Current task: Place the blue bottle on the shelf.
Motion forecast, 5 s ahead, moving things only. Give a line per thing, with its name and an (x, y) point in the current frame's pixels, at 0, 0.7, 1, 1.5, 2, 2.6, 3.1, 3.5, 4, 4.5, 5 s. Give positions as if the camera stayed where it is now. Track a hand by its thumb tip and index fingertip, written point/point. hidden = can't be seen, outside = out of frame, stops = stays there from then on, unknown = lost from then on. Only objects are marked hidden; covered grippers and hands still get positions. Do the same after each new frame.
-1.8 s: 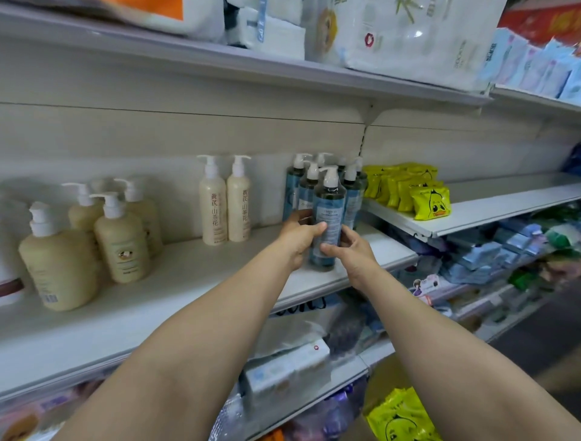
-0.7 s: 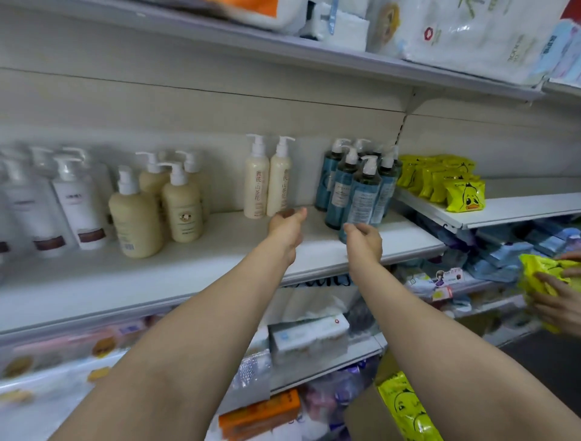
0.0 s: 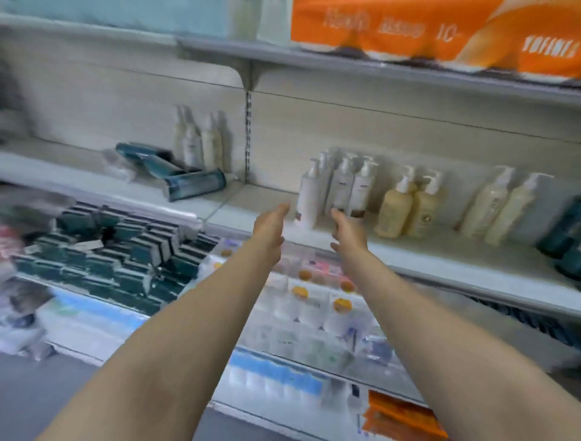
white pump bottle with maroon label: (120, 166) (120, 166) (120, 166) (120, 166) (122, 173) (125, 166) (146, 167) (163, 168) (161, 174) (163, 171) (165, 170)
blue pump bottle: (142, 151) (142, 151) (142, 151) (142, 151) (142, 151) (142, 151) (142, 151) (142, 151) (137, 157) (139, 157) (125, 153)
left hand: (290, 204)/(285, 215) (80, 193)/(92, 207) (76, 163)/(88, 178) (74, 156)/(82, 167) (81, 148)/(91, 153) (66, 131)/(84, 143) (85, 140)/(95, 153) (113, 141)/(124, 158) (124, 135)/(137, 160) (127, 141)/(135, 157) (118, 141)/(123, 151)
right hand: (330, 209)/(330, 215) (138, 183)/(153, 192) (121, 153)/(132, 168) (108, 152)/(114, 166) (107, 149)/(112, 162) (81, 154)/(101, 148) (86, 158)/(117, 159) (111, 156)/(132, 159) (110, 162)/(132, 162) stops

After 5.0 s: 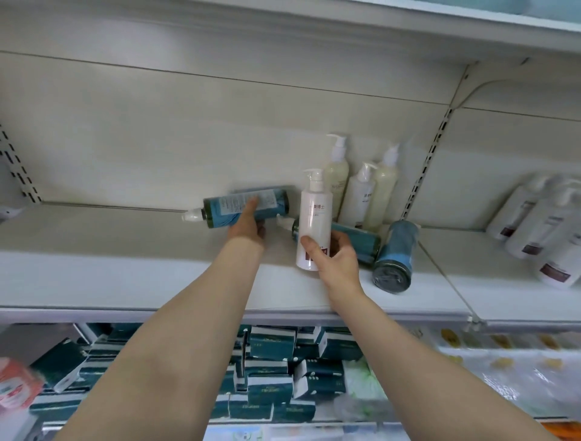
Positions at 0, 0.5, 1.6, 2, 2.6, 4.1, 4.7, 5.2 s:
white pump bottle with maroon label: (314, 225) (328, 223) outside outside outside outside stops
blue pump bottle: (243, 206) (210, 214) outside outside outside outside outside outside
left hand: (262, 197)/(251, 206) (232, 214)/(212, 218) outside/(577, 292) outside outside outside outside outside
right hand: (302, 238)/(321, 229) (318, 234)/(332, 235) outside outside outside outside outside outside

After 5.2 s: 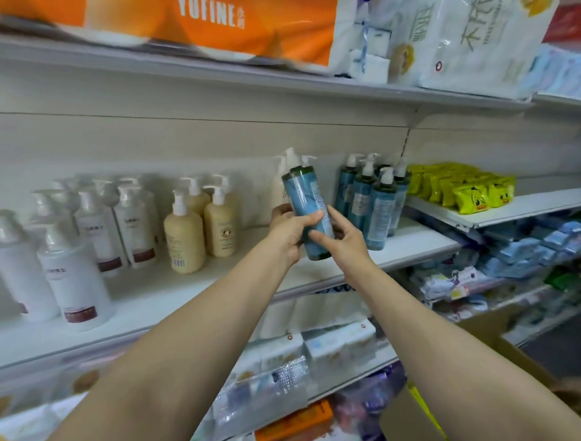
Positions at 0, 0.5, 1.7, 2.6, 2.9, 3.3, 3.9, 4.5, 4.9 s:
blue pump bottle: (308, 210) (358, 197) (410, 213) (405, 215) (412, 214) stops
left hand: (325, 214)/(301, 207) (366, 203)/(355, 191) (422, 216)/(415, 208) (390, 224)/(383, 230) (313, 222)/(304, 231) (96, 278)/(97, 288) outside outside outside
right hand: (310, 234)/(321, 205) (369, 215)/(375, 195) (412, 226)/(427, 213) (418, 230)/(431, 226) (355, 221)/(361, 216) (136, 268)/(133, 273) outside outside outside

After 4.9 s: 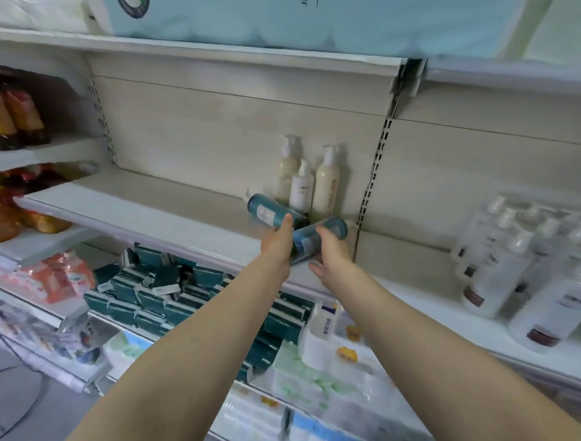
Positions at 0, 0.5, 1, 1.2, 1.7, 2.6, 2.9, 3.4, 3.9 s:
blue pump bottle: (315, 238) (323, 243) (342, 235) (340, 234) (340, 235) (344, 235) (338, 236) (344, 232) (488, 291)
blue pump bottle: (274, 213) (274, 213) (274, 213) (274, 213) (272, 212) (274, 222) (272, 227) (295, 219) (408, 265)
left hand: (290, 215)/(290, 227) (323, 229)/(314, 237) (306, 211)/(293, 221) (303, 205)/(275, 228) (298, 199)/(266, 199) (297, 213)/(261, 219) (275, 215)/(272, 219) (281, 203)/(299, 216) (440, 274)/(436, 282)
right hand: (313, 227)/(319, 236) (322, 226)/(315, 235) (320, 234)/(332, 233) (318, 236)/(332, 230) (321, 237)/(334, 231) (322, 237)/(334, 233) (313, 234)/(329, 233) (325, 239)/(329, 234) (478, 322)/(480, 291)

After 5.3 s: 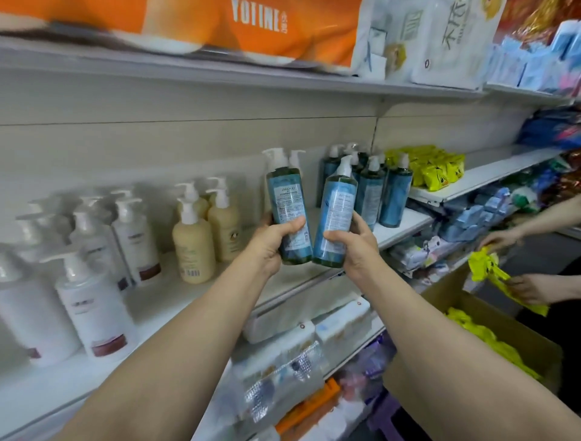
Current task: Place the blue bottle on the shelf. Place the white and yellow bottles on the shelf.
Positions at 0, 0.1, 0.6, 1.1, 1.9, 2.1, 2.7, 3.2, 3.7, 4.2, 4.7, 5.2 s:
blue pump bottle: (335, 219) (338, 216) (346, 209) (352, 209) stops
blue pump bottle: (290, 215) (295, 215) (312, 207) (321, 201) (322, 199) (321, 198) (326, 194) stops
left hand: (307, 224)/(297, 214) (311, 224)/(300, 213) (330, 217)/(312, 201) (337, 210)/(320, 197) (337, 208)/(315, 202) (335, 209)/(314, 205) (308, 205)/(306, 210) (285, 205)/(279, 212) (274, 204)/(275, 213) (229, 215)/(233, 224) outside outside
right hand: (323, 236)/(338, 210) (325, 233)/(342, 208) (338, 225)/(352, 200) (349, 222)/(364, 198) (349, 223)/(360, 211) (349, 224)/(361, 213) (347, 216)/(360, 224) (316, 209)/(322, 211) (298, 199)/(293, 206) (248, 213)/(244, 220) (29, 242)/(23, 253) outside

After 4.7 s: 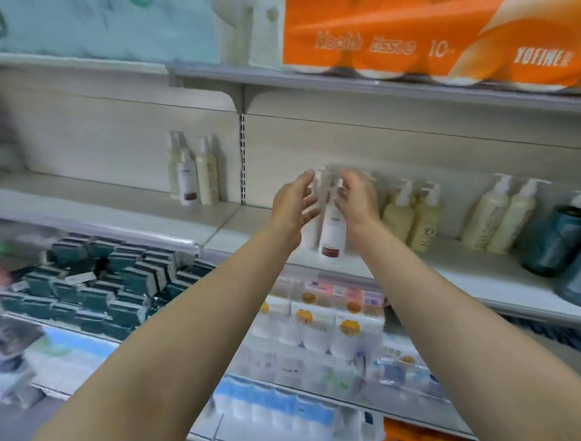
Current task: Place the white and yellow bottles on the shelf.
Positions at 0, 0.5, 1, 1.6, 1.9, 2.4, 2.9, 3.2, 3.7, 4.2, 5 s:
white pump bottle with maroon label: (187, 179) (187, 179) (187, 179) (185, 179) (183, 179) (186, 184) (195, 186) (220, 174) (258, 165) (283, 172) (376, 195)
pale yellow pump bottle: (207, 174) (207, 174) (207, 174) (205, 174) (206, 176) (206, 182) (218, 189) (245, 178) (286, 169) (325, 164) (429, 202)
left hand: (313, 174)/(315, 183) (179, 185)/(183, 195) (152, 165)/(155, 177) (177, 175)/(176, 181) (175, 172)/(175, 179) (184, 190)/(174, 185) (196, 190)/(186, 179) (220, 178)/(211, 169) (261, 172)/(248, 165) (292, 177)/(273, 168) (385, 201)/(368, 189)
right hand: (336, 171)/(331, 176) (215, 186)/(214, 190) (188, 169)/(196, 175) (194, 173)/(203, 170) (192, 178)/(204, 174) (187, 187)/(203, 184) (199, 191)/(218, 187) (225, 179)/(247, 176) (269, 171)/(286, 170) (307, 166)/(326, 168) (406, 203)/(430, 209)

